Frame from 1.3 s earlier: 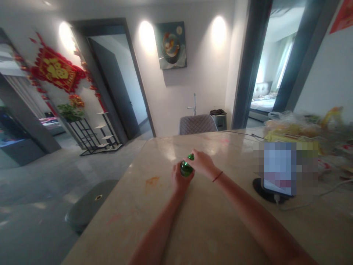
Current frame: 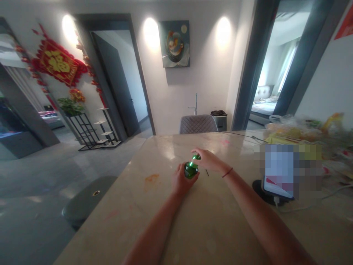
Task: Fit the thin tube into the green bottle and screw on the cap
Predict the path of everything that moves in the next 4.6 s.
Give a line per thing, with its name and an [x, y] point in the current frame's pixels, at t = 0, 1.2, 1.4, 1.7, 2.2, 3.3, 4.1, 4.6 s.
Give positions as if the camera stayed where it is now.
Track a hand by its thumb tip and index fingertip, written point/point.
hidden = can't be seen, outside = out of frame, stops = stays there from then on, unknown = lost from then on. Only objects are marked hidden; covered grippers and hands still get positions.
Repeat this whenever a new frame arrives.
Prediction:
green glass bottle: [190, 171] [187, 168] [185, 167] [186, 167] [184, 165] [191, 167] stops
shiny green bottle cap: [195, 160] [201, 146] [211, 149] [216, 153] hidden hidden [219, 161] [219, 161]
short white tube: hidden [202, 159] [202, 159] [202, 159] [202, 159] [198, 148] hidden hidden
thin dark reed stick: [207, 172] [207, 172] [207, 172] [207, 172] [207, 172] [207, 172] [205, 166] [204, 165]
left hand: [196, 174]/[188, 164] [193, 170]/[185, 162] [192, 169]/[184, 162] [192, 169]/[184, 163] [190, 168]/[181, 161] [194, 178]/[187, 163] stops
right hand: [191, 162]/[190, 152] [199, 151]/[201, 143] [208, 153]/[209, 148] [215, 156]/[220, 149] [209, 155]/[211, 148] [203, 140]/[201, 136] [198, 151]/[197, 149] [206, 166]/[207, 165]

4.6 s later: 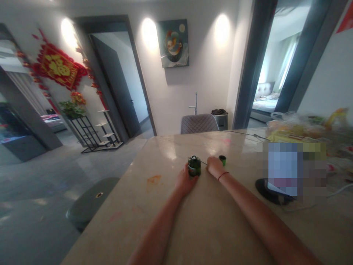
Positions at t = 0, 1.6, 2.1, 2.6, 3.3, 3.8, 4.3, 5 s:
green glass bottle: [194, 167] [194, 166] hidden hidden [196, 164] [193, 156] [192, 155] [191, 153]
thin dark reed stick: [206, 164] [189, 145] hidden hidden [188, 143] [186, 138] stops
left hand: [197, 177]/[190, 163] [187, 176]/[184, 161] [177, 175]/[176, 165] [185, 173]/[187, 164] [189, 172]/[191, 171] [186, 172]/[187, 168] [187, 173]/[186, 168] [186, 171]/[186, 165]
right hand: [208, 165]/[209, 165] [197, 168]/[196, 157] unknown

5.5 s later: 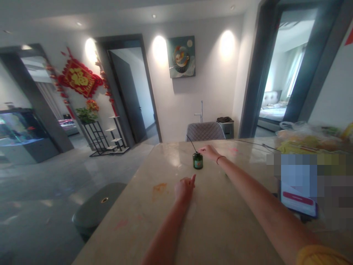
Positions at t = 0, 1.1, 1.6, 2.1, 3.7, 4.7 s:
green glass bottle: [197, 161] [197, 161] [197, 161] [197, 161] [195, 176] [199, 167]
shiny green bottle cap: [229, 171] [229, 171] [214, 157] [202, 146] [195, 165] [198, 156]
thin dark reed stick: [192, 143] [212, 153] [216, 182] stops
left hand: [194, 176]/[193, 188] [193, 177]/[193, 187] [192, 177]/[193, 187] [193, 177]/[193, 188] [200, 185]/[194, 176] [200, 184]/[192, 175]
right hand: [198, 152]/[198, 153] [214, 158]/[213, 157] [223, 172]/[220, 169] [201, 144]/[204, 142] [207, 160]/[203, 162] [211, 167]/[212, 161]

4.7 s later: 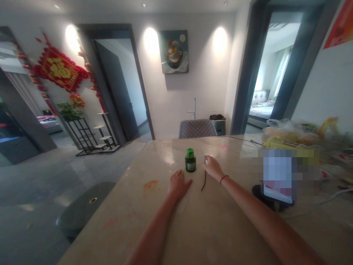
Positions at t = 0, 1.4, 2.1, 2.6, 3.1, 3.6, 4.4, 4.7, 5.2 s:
green glass bottle: [190, 164] [190, 164] [186, 175] [185, 174] [186, 174] stops
shiny green bottle cap: [190, 153] [190, 153] [187, 164] [189, 164] [189, 166] [191, 164] stops
right hand: [202, 164]/[203, 158] [189, 156]/[190, 146] [179, 163]/[187, 161] [190, 165]/[185, 162] [192, 161]/[188, 152] [192, 166]/[188, 157] [192, 164]/[189, 153] [192, 163]/[190, 154] [192, 163]/[190, 160]

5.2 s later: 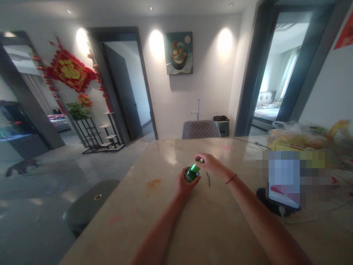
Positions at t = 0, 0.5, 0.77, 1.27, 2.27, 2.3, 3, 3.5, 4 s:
shiny green bottle cap: [196, 166] [196, 162] [207, 149] [215, 167] hidden hidden hidden [216, 168] [216, 168]
thin dark reed stick: [208, 177] [208, 177] [208, 177] [208, 177] [208, 177] [208, 177] [208, 168] [216, 140] [208, 145]
left hand: [199, 177]/[191, 169] [198, 178]/[191, 170] [197, 176]/[189, 169] [196, 175]/[189, 169] [193, 175]/[187, 166] stops
right hand: [195, 163]/[193, 160] [199, 164]/[194, 158] [208, 155]/[207, 150] [215, 172]/[215, 165] [206, 174]/[205, 169] [207, 174]/[206, 170] [207, 171]/[206, 171] [214, 142]/[213, 140] [201, 152]/[202, 150]

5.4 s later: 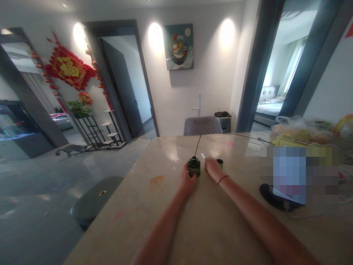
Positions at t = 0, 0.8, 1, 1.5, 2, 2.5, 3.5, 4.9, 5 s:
green glass bottle: [194, 167] [194, 167] [194, 167] [194, 167] [194, 169] [194, 169] [195, 168] [196, 153] [196, 153]
short white tube: [204, 157] [202, 154] [201, 151] [194, 154] hidden hidden hidden hidden hidden
thin dark reed stick: [197, 145] [197, 145] [197, 145] [197, 145] [197, 145] [197, 145] [198, 144] [197, 134] [197, 134]
left hand: [195, 175]/[190, 163] [195, 174]/[190, 163] [195, 174]/[190, 163] [195, 175]/[190, 163] [194, 175]/[190, 163] [194, 175]/[190, 163] [191, 175]/[191, 163] [188, 171]/[188, 169] [191, 171]/[191, 172]
right hand: [207, 163]/[205, 162] [207, 150]/[204, 150] [204, 146]/[200, 144] [195, 150]/[191, 148] [192, 157]/[190, 156] [194, 157]/[193, 158] [195, 172]/[195, 161] [196, 162]/[200, 150] [201, 164]/[207, 151]

